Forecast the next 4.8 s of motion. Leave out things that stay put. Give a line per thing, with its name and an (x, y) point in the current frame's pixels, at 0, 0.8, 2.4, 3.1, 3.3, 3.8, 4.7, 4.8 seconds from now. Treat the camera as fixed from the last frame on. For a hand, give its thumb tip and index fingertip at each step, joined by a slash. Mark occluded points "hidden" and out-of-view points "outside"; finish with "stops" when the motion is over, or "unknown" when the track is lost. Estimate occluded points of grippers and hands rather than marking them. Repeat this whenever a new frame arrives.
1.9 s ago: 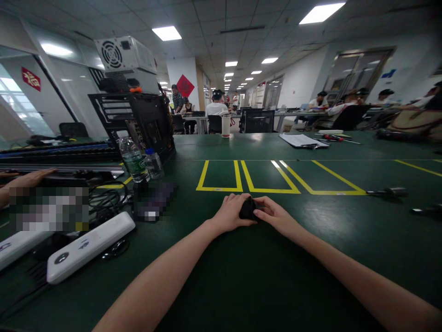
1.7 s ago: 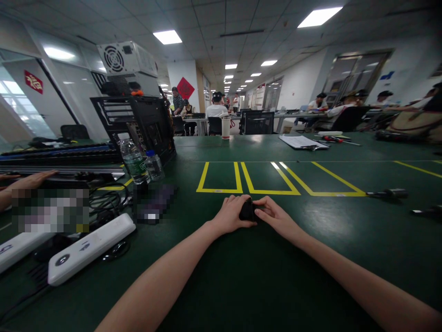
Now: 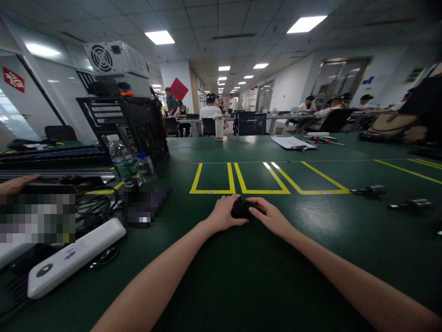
black computer mouse: (239, 208) (238, 205) (239, 219) (237, 216) (236, 212) (249, 200) (112, 288) (122, 277)
left hand: (247, 222)/(243, 199) (246, 217)/(239, 199) (243, 225)/(238, 204) (242, 225)/(240, 203) (244, 226)/(241, 201) (257, 213)/(255, 189) (122, 312)/(135, 257) (133, 301)/(141, 252)
right hand: (251, 210)/(247, 201) (248, 208)/(245, 195) (249, 228)/(244, 216) (243, 221)/(240, 213) (241, 213)/(237, 207) (256, 204)/(252, 194) (120, 300)/(126, 276) (131, 289)/(133, 270)

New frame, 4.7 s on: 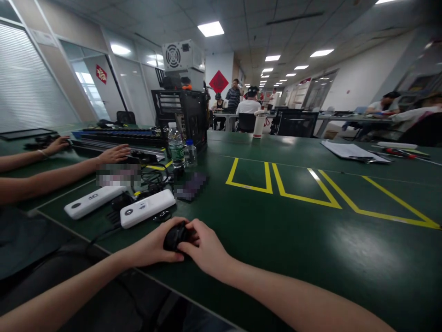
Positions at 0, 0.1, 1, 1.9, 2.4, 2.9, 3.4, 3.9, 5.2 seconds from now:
black computer mouse: (175, 237) (181, 232) (275, 211) (283, 212) (284, 213) (287, 212) stops
left hand: (182, 255)/(189, 221) (189, 252)/(193, 219) (286, 227)/(283, 199) (294, 230)/(295, 203) (292, 231)/(296, 205) (296, 230)/(298, 203) stops
right hand: (181, 247)/(184, 232) (187, 242)/(189, 230) (283, 210)/(279, 203) (293, 215)/(289, 209) (292, 219)/(290, 211) (295, 215)/(294, 206) (298, 216)/(295, 209) stops

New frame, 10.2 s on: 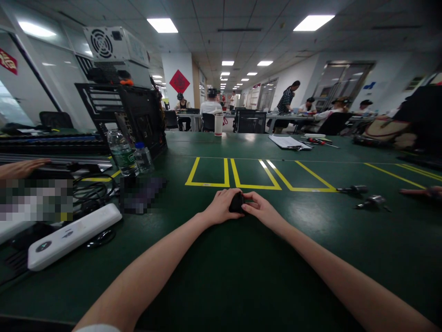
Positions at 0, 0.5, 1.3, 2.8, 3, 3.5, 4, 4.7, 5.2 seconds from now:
black computer mouse: (237, 202) (233, 203) (229, 206) stops
left hand: (243, 217)/(244, 193) (240, 216)/(240, 193) (233, 220)/(237, 197) stops
right hand: (244, 207)/(242, 198) (240, 206)/(238, 197) (236, 213)/(235, 202) (237, 210)/(234, 200) (237, 212)/(237, 203) stops

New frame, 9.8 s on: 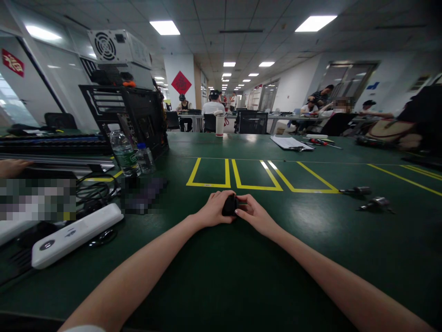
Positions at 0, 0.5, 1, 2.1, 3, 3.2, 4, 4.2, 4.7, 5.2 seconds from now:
black computer mouse: (229, 206) (229, 204) (230, 203) (229, 204) (229, 202) (229, 203) (214, 193) (213, 193) (154, 250) (122, 263)
black mouse cover: hidden hidden hidden hidden (240, 203) (242, 205) (249, 205) (253, 203) hidden hidden
left hand: (234, 220)/(238, 196) (235, 218)/(237, 196) (235, 218)/(237, 195) (234, 217)/(236, 194) (235, 217)/(235, 194) (234, 216)/(235, 194) (220, 203)/(217, 186) (219, 203)/(214, 186) (161, 265)/(169, 229) (130, 275)/(135, 237)
right hand: (238, 212)/(235, 200) (238, 208)/(235, 198) (238, 210)/(235, 198) (238, 211)/(236, 200) (239, 210)/(235, 197) (240, 212)/(235, 199) (244, 210)/(245, 198) (248, 209)/(249, 196) (159, 259)/(169, 226) (122, 278)/(135, 244)

